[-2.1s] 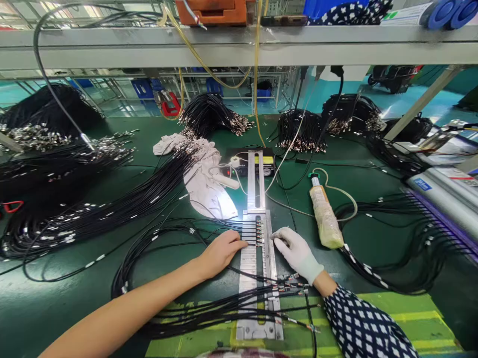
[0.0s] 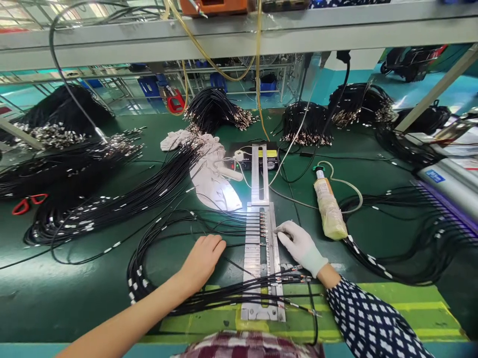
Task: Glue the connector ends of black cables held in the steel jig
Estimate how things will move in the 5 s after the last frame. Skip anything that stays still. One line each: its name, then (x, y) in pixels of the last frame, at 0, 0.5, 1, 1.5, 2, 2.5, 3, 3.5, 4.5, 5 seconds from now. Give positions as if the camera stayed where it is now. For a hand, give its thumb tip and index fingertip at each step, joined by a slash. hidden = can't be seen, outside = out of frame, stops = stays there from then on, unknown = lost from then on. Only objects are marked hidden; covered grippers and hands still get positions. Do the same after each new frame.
slotted steel jig: (261, 237) (261, 237) (261, 237) (261, 237) (261, 237) (261, 237) (261, 237) (261, 237) (262, 226) (260, 223)
left hand: (216, 248)/(225, 247) (239, 242)/(246, 240) (242, 240)/(249, 238) (243, 240)/(250, 238) (239, 241)/(249, 239) (236, 265)/(240, 266) (243, 246)/(248, 246) (246, 248)/(252, 245) (243, 244)/(254, 236) (221, 288)/(217, 288)
right hand: (280, 233)/(276, 235) (280, 233)/(276, 235) (280, 232)/(276, 235) (280, 232)/(276, 235) (280, 232)/(276, 235) (280, 234)/(276, 237) (280, 234)/(277, 236) (280, 233)/(276, 235) (268, 214)/(269, 207) (291, 284)/(282, 262)

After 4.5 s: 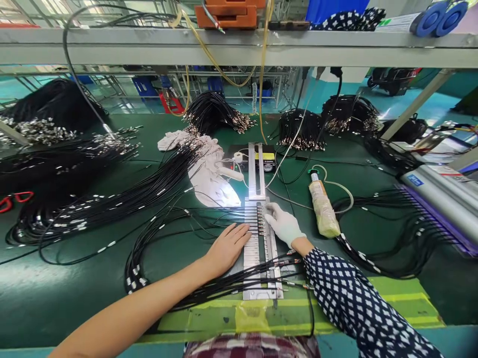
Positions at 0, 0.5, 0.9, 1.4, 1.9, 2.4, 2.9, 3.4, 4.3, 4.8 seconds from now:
looped bunch of black cables with white labels: (139, 281) (140, 289) (133, 259) (135, 265) (136, 257) stops
left hand: (242, 243)/(253, 234) (221, 286)/(216, 286) (186, 263)/(189, 258) (216, 254)/(219, 254) (241, 243)/(243, 244) (242, 237)/(244, 240) (238, 238)/(243, 236) (238, 238)/(242, 237) (240, 239)/(244, 238) (242, 235)/(246, 235)
right hand: (266, 214)/(266, 207) (289, 279)/(280, 259) (257, 271)/(253, 248) (277, 225)/(274, 222) (277, 225)/(273, 223) stops

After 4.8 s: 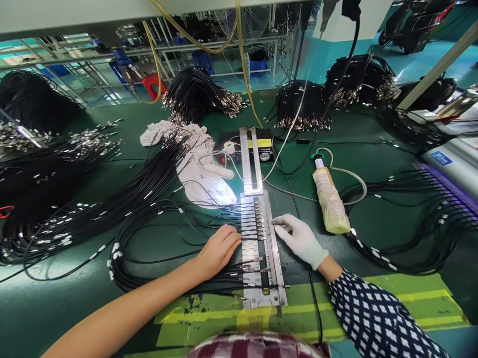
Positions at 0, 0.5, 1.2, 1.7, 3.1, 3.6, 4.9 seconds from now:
left hand: (238, 241)/(243, 239) (237, 242)/(242, 242) (237, 243)/(245, 241) (247, 243)/(255, 238) (244, 251)/(252, 250) (242, 248)/(252, 245) (239, 256)/(248, 251)
right hand: (276, 227)/(272, 225) (277, 227)/(271, 226) (276, 228)/(272, 226) (277, 226)/(272, 225) (276, 228)/(272, 228) (276, 228)/(271, 228) (277, 238)/(273, 237)

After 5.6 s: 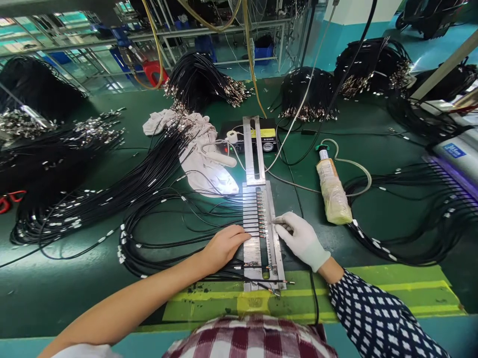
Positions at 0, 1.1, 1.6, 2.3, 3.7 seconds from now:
left hand: (241, 240)/(251, 238) (240, 243)/(250, 241) (244, 243)/(252, 243) (240, 244)/(245, 242) (242, 267)/(265, 262)
right hand: (278, 226)/(274, 225) (278, 232)/(275, 232) (279, 231)/(275, 231) (279, 231)/(275, 232) (267, 249)/(266, 264)

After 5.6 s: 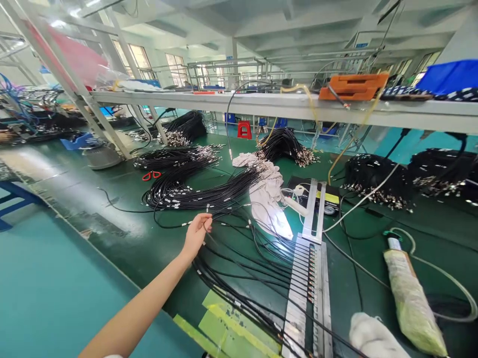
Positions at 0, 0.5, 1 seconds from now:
single black cable with metal connector: (208, 221) (199, 224) (230, 252)
left hand: (212, 220)/(211, 218) (199, 223)/(202, 221) (249, 248)/(251, 246)

